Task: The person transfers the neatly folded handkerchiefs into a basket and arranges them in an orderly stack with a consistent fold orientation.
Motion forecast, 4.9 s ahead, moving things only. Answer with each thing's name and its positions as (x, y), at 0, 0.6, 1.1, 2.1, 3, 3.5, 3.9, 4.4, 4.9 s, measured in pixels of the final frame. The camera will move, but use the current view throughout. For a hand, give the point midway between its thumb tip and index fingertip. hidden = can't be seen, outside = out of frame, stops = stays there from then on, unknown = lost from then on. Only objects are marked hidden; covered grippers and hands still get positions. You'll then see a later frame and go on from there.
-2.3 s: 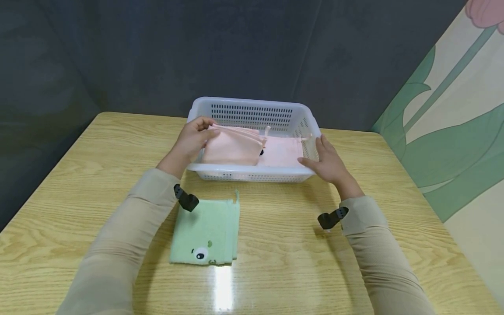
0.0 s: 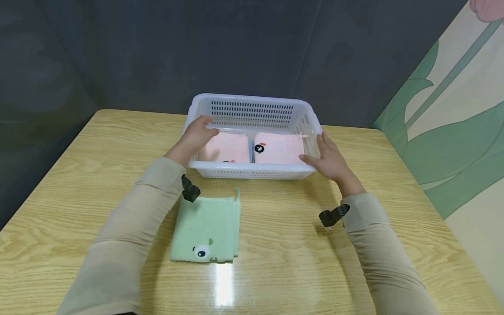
left hand: (221, 124) (219, 132) (212, 144) (193, 179) (199, 198) (201, 197) (202, 195) (205, 200) (209, 195)

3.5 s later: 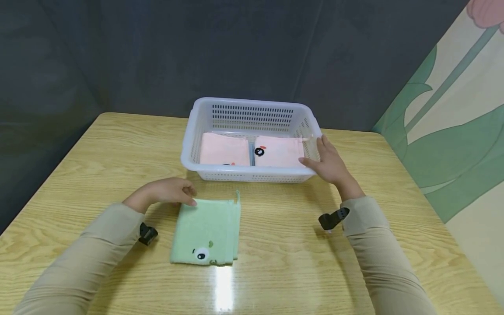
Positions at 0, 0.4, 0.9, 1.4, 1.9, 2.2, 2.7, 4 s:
folded green handkerchief: (206, 231) (206, 232) (207, 231) (208, 229) (214, 226) (216, 224) (220, 212) (227, 176)
left hand: (202, 199) (202, 198) (205, 202) (209, 198) (213, 194) (214, 195) (215, 186) (212, 149)

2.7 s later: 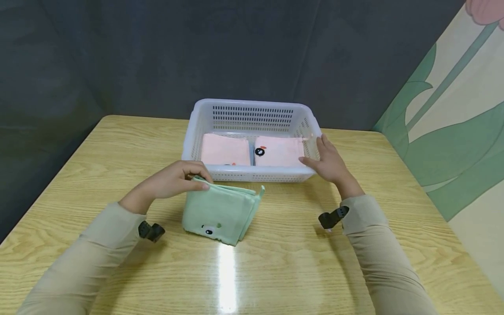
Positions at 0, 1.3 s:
folded green handkerchief: (220, 212) (226, 176)
left hand: (215, 186) (212, 149)

